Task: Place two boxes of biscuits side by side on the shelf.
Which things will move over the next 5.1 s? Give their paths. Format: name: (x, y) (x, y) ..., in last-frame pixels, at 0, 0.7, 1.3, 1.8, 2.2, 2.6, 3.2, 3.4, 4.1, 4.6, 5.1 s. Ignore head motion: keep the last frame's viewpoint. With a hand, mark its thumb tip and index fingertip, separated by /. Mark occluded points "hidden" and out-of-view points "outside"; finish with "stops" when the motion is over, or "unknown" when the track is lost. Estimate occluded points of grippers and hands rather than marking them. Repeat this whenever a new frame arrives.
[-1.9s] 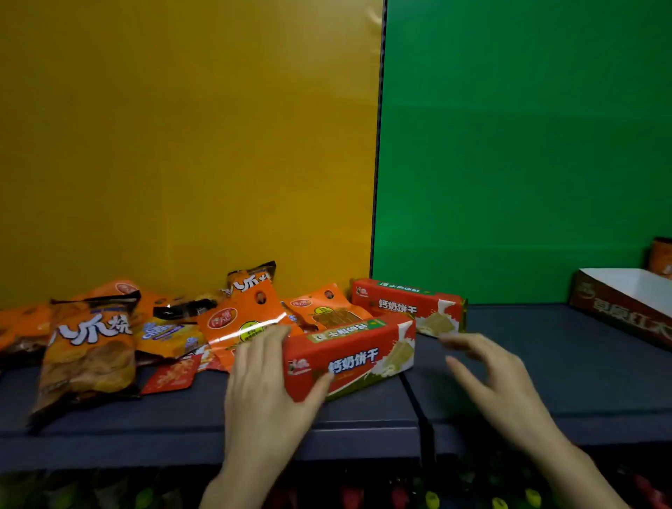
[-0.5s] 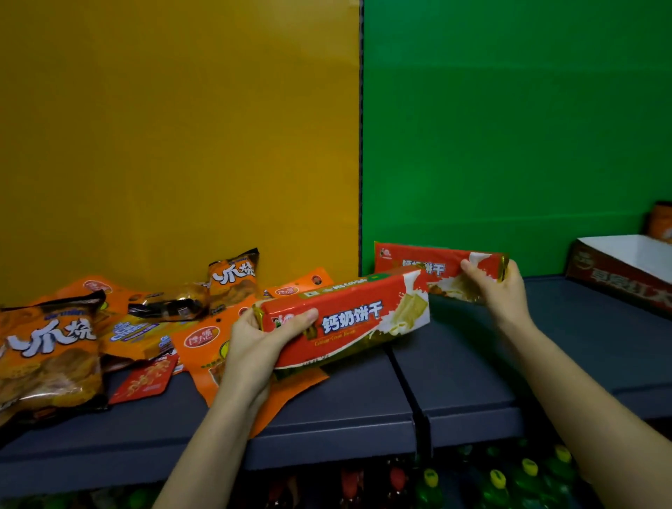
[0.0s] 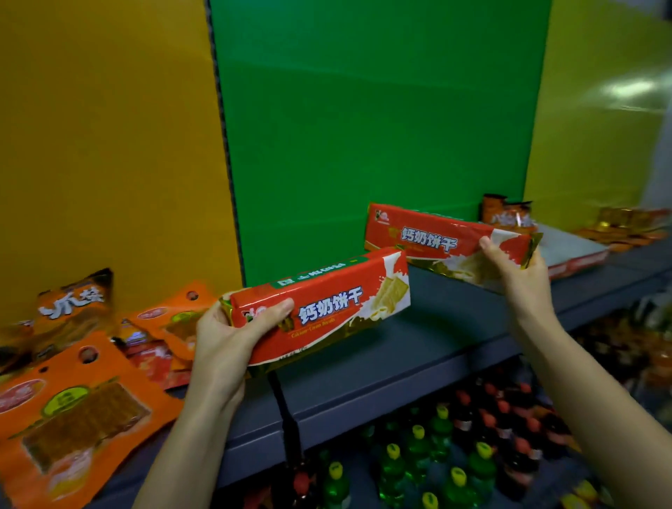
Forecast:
red biscuit box: (320, 309) (634, 291) outside outside outside outside outside outside outside stops
red biscuit box: (449, 246) outside outside outside outside outside outside outside outside outside outside
left hand: (289, 305)/(268, 286) (616, 284)/(579, 274) outside outside outside outside outside outside outside/(655, 210) outside/(649, 211) outside
right hand: (484, 239)/(496, 230) outside outside outside outside outside outside outside outside outside outside

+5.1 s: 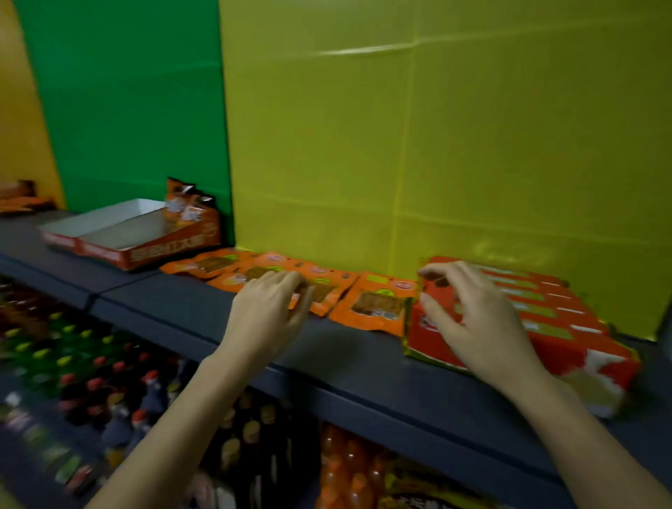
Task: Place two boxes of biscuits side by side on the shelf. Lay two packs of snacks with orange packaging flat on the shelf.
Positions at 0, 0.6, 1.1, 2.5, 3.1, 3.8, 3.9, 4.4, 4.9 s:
flat orange spicy-strip pack: hidden hidden (18, 203) (18, 203) (18, 203) (18, 203) (16, 205) outside outside
left hand: (313, 288)/(302, 300) outside outside outside outside outside outside outside outside
right hand: (420, 293)/(416, 275) (15, 301)/(22, 282) outside outside outside outside/(28, 200) outside/(24, 201) outside outside

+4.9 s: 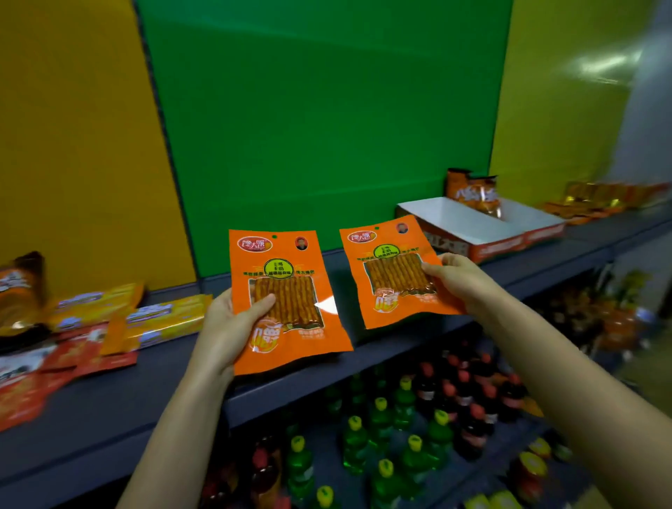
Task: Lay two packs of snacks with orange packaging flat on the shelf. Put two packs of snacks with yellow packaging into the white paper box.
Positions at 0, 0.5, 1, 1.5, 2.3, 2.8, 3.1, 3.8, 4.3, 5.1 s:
flat orange spicy-strip pack: (284, 300) (468, 279) (541, 241) (569, 224) (591, 222) (585, 228) (583, 230) (582, 229) (582, 229) hidden
flat orange spicy-strip pack: (397, 272) (562, 254) (605, 231) (607, 213) (599, 213) (603, 218) (598, 222) (624, 212) hidden hidden
left hand: (274, 292)/(271, 284) (470, 271)/(465, 264) (543, 230)/(540, 222) (566, 212)/(563, 204) (596, 213)/(589, 210) (592, 219)/(573, 221) (588, 220)/(566, 218) (585, 206)/(576, 209) (569, 241)/(561, 249) (503, 403)/(486, 430)
right hand: (419, 263)/(420, 267) (585, 247)/(589, 251) (627, 225)/(624, 230) (623, 207)/(621, 211) (611, 204)/(605, 207) (612, 208)/(613, 207) (608, 211)/(605, 213) (618, 202)/(603, 197) (594, 228)/(573, 222) (498, 327)/(463, 317)

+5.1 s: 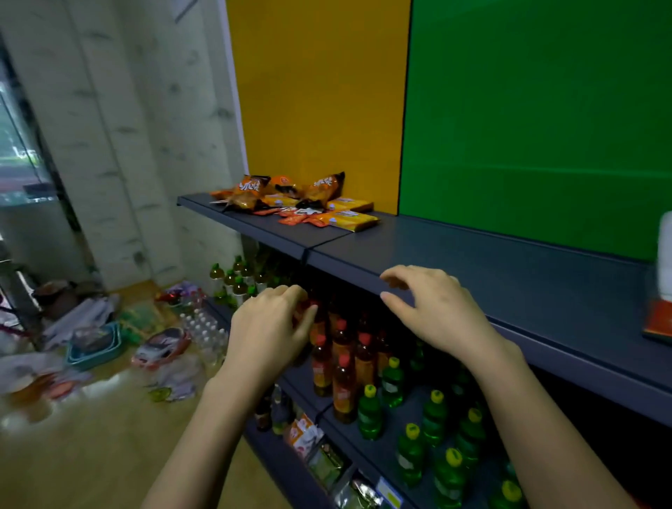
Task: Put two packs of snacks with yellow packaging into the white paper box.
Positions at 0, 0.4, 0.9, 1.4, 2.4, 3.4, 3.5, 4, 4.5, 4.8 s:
yellow Cal Cheese wafer pack: (352, 205) (352, 205) (352, 205) (352, 205) (351, 208) (349, 196) (348, 192) (404, 206) (571, 289) outside
yellow Cal Cheese wafer pack: (350, 220) (350, 220) (350, 220) (350, 220) (355, 225) (355, 229) (359, 229) (429, 249) outside outside
left hand: (316, 303)/(301, 303) (281, 250)/(274, 248) (289, 216)/(288, 212) (330, 200)/(332, 195) (351, 204)/(341, 186) (347, 195)/(346, 188) (347, 191)/(345, 185) (401, 201)/(397, 197) (559, 276)/(563, 270) outside
right hand: (379, 287)/(377, 270) (319, 239)/(326, 230) (327, 213)/(336, 207) (341, 205)/(366, 213) (346, 214)/(381, 218) (349, 216)/(379, 226) (355, 215)/(383, 225) (437, 237)/(443, 249) outside outside

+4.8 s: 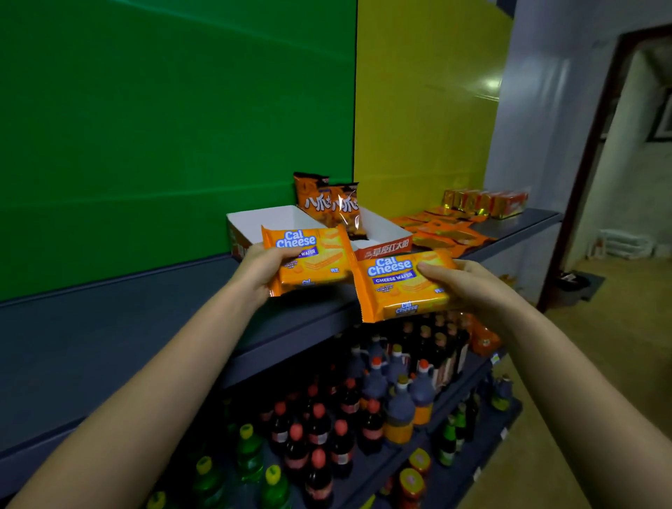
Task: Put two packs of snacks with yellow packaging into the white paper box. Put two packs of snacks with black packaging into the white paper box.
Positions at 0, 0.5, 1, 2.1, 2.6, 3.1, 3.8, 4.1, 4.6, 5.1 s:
yellow Cal Cheese wafer pack: (309, 258) (299, 217) (275, 221) (268, 233) (268, 207) hidden hidden hidden hidden hidden
yellow Cal Cheese wafer pack: (407, 285) (373, 218) (330, 197) (280, 213) (273, 227) stops
left hand: (305, 249)/(300, 246) (293, 213)/(287, 204) (273, 219)/(261, 211) (241, 212)/(240, 206) (220, 206)/(223, 203) (203, 220)/(200, 216) (58, 329)/(28, 331) outside unknown
right hand: (414, 265)/(414, 270) (383, 205)/(380, 210) (338, 187)/(338, 182) (286, 207)/(287, 195) (285, 225)/(290, 203) (279, 208)/(272, 194) (158, 293)/(135, 284) outside outside outside

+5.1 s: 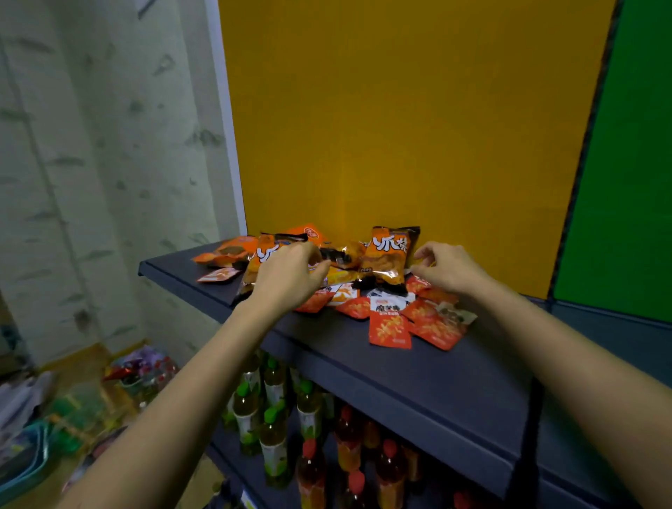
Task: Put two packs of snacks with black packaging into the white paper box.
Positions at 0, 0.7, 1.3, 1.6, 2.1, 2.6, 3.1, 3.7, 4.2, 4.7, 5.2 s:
black-edged orange snack bag: (340, 254) (344, 257) (359, 224) (402, 220) outside hidden hidden hidden hidden hidden hidden
black-edged orange snack bag: (386, 257) (389, 257) (411, 237) (477, 238) outside hidden hidden hidden hidden hidden hidden
left hand: (329, 256)/(317, 256) (364, 241)/(339, 240) (369, 228)/(355, 216) (417, 225)/(409, 210) outside/(651, 282) unknown
right hand: (409, 265)/(414, 255) (366, 255)/(375, 255) (380, 230)/(394, 232) (435, 228)/(451, 230) outside unknown

